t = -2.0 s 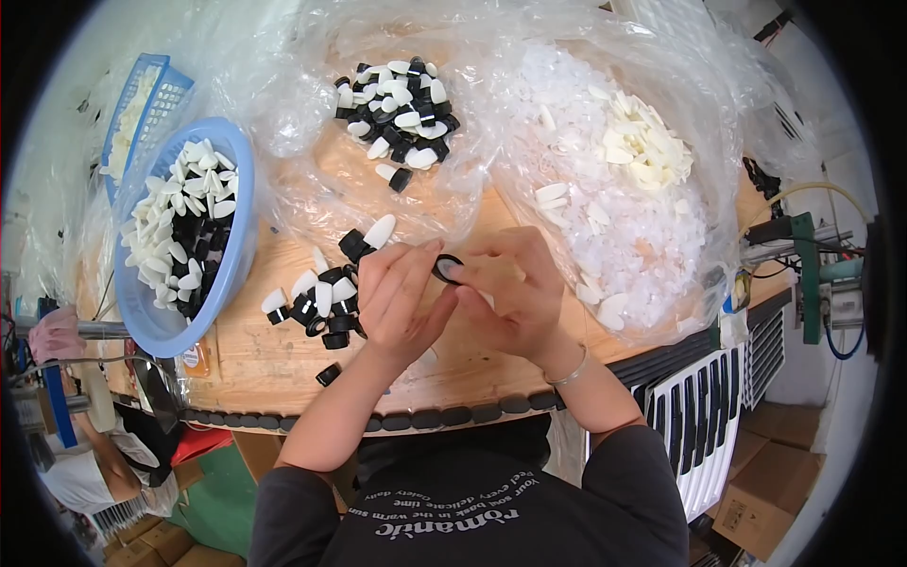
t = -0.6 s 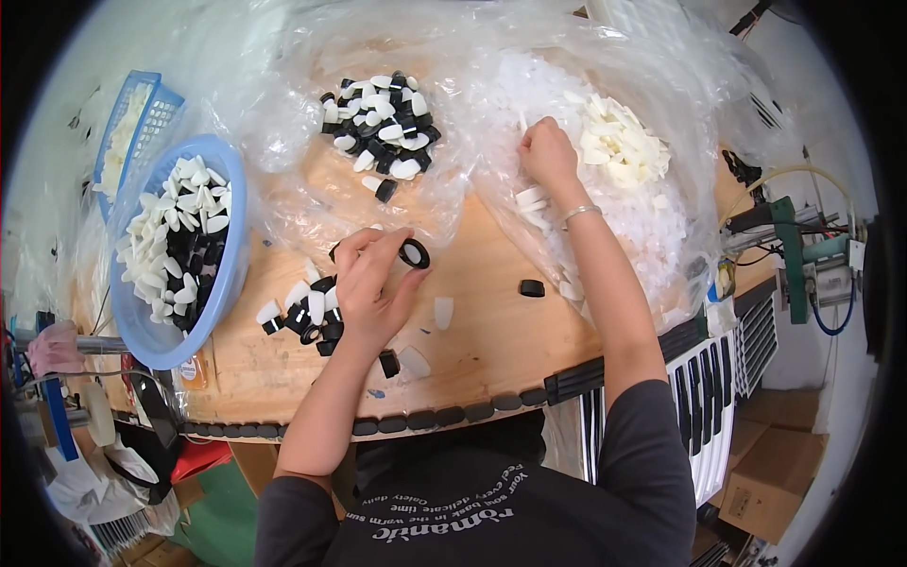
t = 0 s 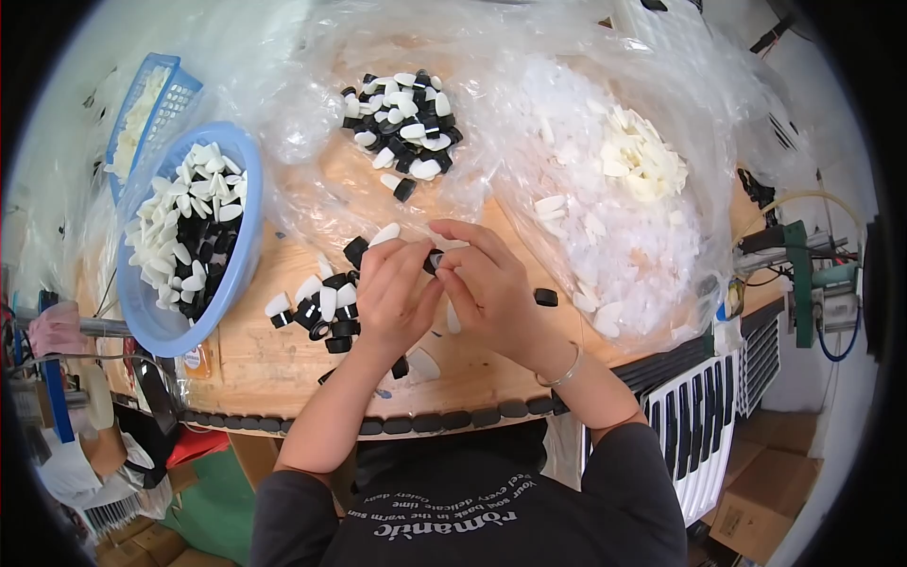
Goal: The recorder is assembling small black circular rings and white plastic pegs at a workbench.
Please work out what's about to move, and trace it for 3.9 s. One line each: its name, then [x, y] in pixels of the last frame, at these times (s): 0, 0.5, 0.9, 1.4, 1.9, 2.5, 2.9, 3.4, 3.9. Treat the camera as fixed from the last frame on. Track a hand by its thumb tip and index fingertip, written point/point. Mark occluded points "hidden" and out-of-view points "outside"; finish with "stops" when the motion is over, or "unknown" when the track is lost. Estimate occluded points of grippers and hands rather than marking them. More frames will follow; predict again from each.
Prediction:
black ring with white peg: [434, 262] [442, 268] [443, 274] [435, 261] [446, 275] [445, 272] [444, 277] [438, 265] [435, 266]
left hand: [435, 275]/[428, 242] [441, 278]/[434, 243] [447, 281]/[441, 254] [439, 276]/[431, 241] [458, 291]/[448, 253] [455, 294]/[451, 252] [454, 297]/[449, 254] [446, 281]/[436, 244] [451, 287]/[437, 244]
right hand: [446, 270]/[445, 264] [453, 260]/[441, 243] [448, 267]/[436, 251] [453, 272]/[453, 260] [472, 284]/[474, 276] [470, 280]/[470, 275] [469, 282]/[468, 280] [460, 271]/[466, 269] [453, 274]/[458, 269]

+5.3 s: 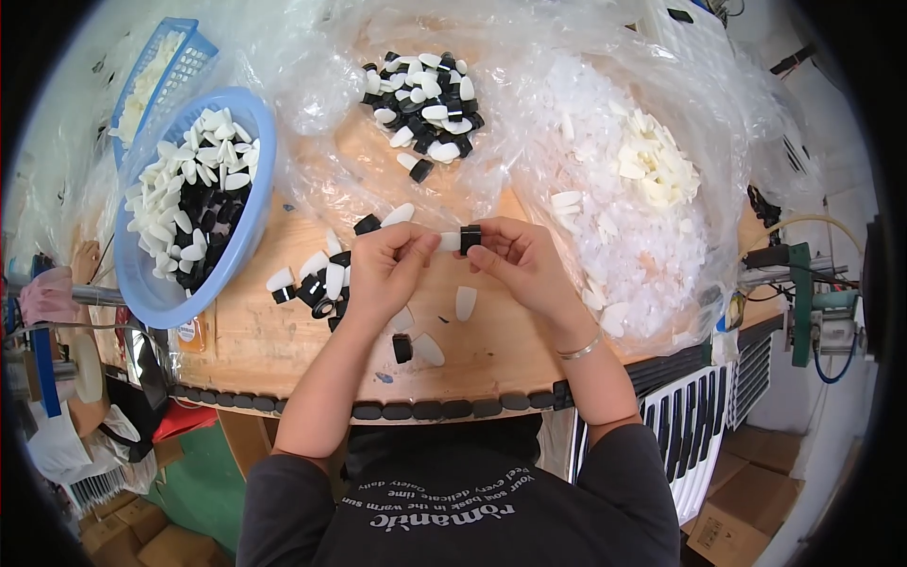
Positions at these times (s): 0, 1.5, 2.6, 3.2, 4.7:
white plastic peg: [465, 303] [465, 303] [479, 235] [478, 241] [481, 243]
left hand: [431, 236]/[434, 244] [407, 264]/[393, 242] [451, 258]/[447, 232] [457, 261]/[448, 236] [446, 253]/[444, 238]
right hand: [469, 253]/[459, 229] [460, 124]/[465, 110] [467, 241]/[470, 228] [472, 246]/[468, 232] [472, 255]/[485, 232]

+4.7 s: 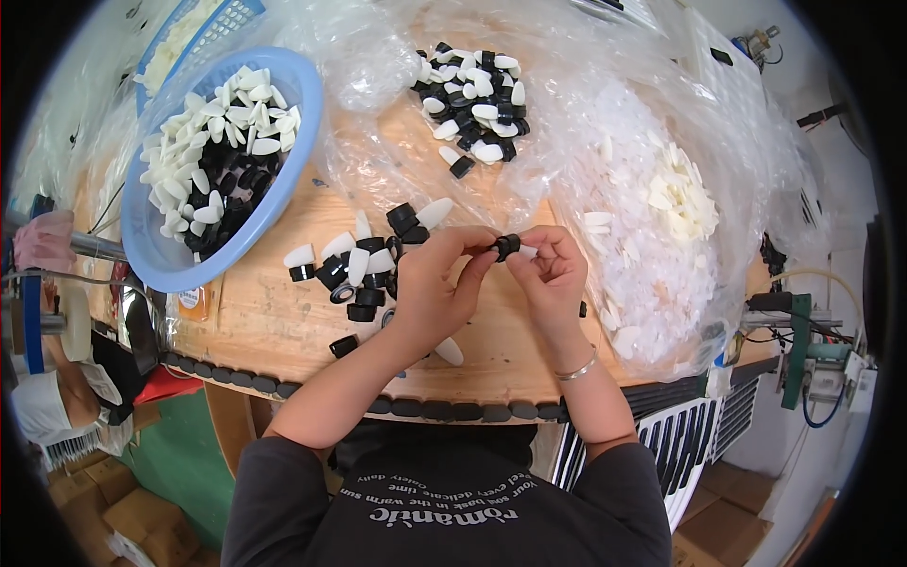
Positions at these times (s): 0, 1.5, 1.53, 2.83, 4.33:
black ring: [507, 247] [501, 260] [500, 259] [498, 262] [500, 267]
white plastic peg: [527, 251] [511, 258] [511, 257] [508, 262] [508, 266]
left hand: [483, 255]/[484, 239] [486, 263]/[496, 250] [483, 263]/[494, 250] [480, 272]/[486, 257] [486, 277]/[499, 257]
right hand: [508, 260]/[524, 239] [497, 274]/[519, 249] [498, 273]/[519, 252] [501, 276]/[514, 264] [503, 283]/[515, 268]

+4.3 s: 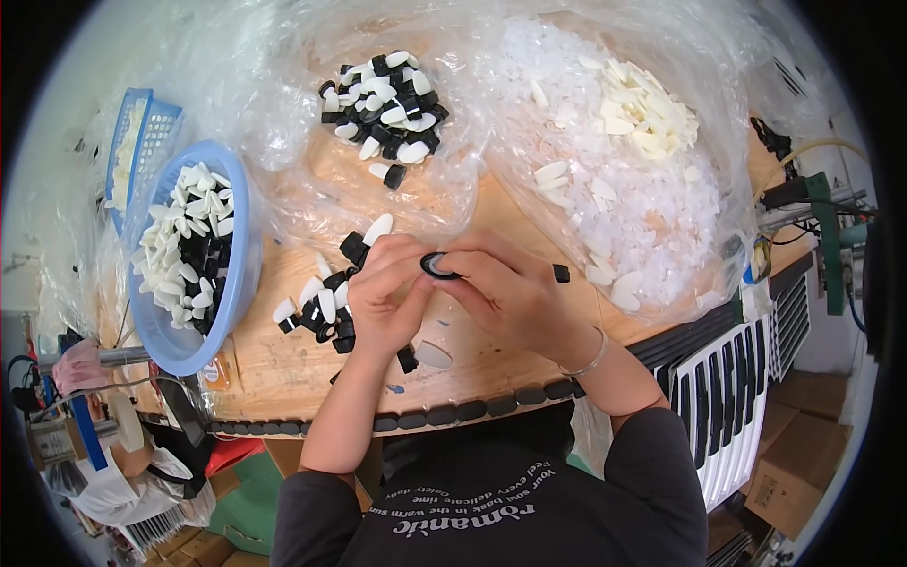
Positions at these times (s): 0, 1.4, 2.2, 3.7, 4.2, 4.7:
black ring: [439, 266] [418, 257] [429, 255] [428, 274] [435, 277] [444, 266]
white plastic peg: [439, 265] [414, 258] [426, 255] hidden hidden hidden
left hand: [438, 278]/[438, 257] [430, 271]/[404, 227] [442, 271]/[417, 227] [437, 282]/[415, 248] [448, 282]/[425, 240] [448, 276]/[433, 239]
right hand: [444, 283]/[444, 265] [572, 182]/[580, 181] [593, 163]/[599, 162] [445, 286]/[444, 280] [436, 278]/[428, 260] [448, 253]/[440, 247]

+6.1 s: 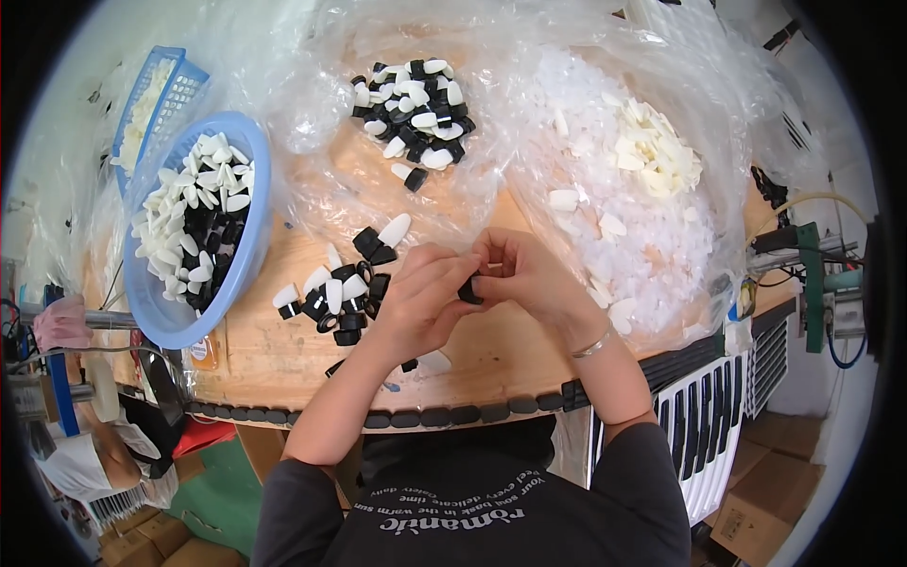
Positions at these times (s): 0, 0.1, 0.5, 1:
black ring: [471, 289] [472, 288] [474, 245] [461, 192]
white plastic peg: hidden hidden [450, 250] [439, 197]
left hand: [472, 305]/[477, 258] [475, 303]/[482, 256] [449, 261]/[444, 235] [405, 231]/[405, 229]
right hand: [469, 283]/[472, 265] [468, 279]/[469, 261] [474, 253]/[470, 233] [463, 185]/[462, 161]

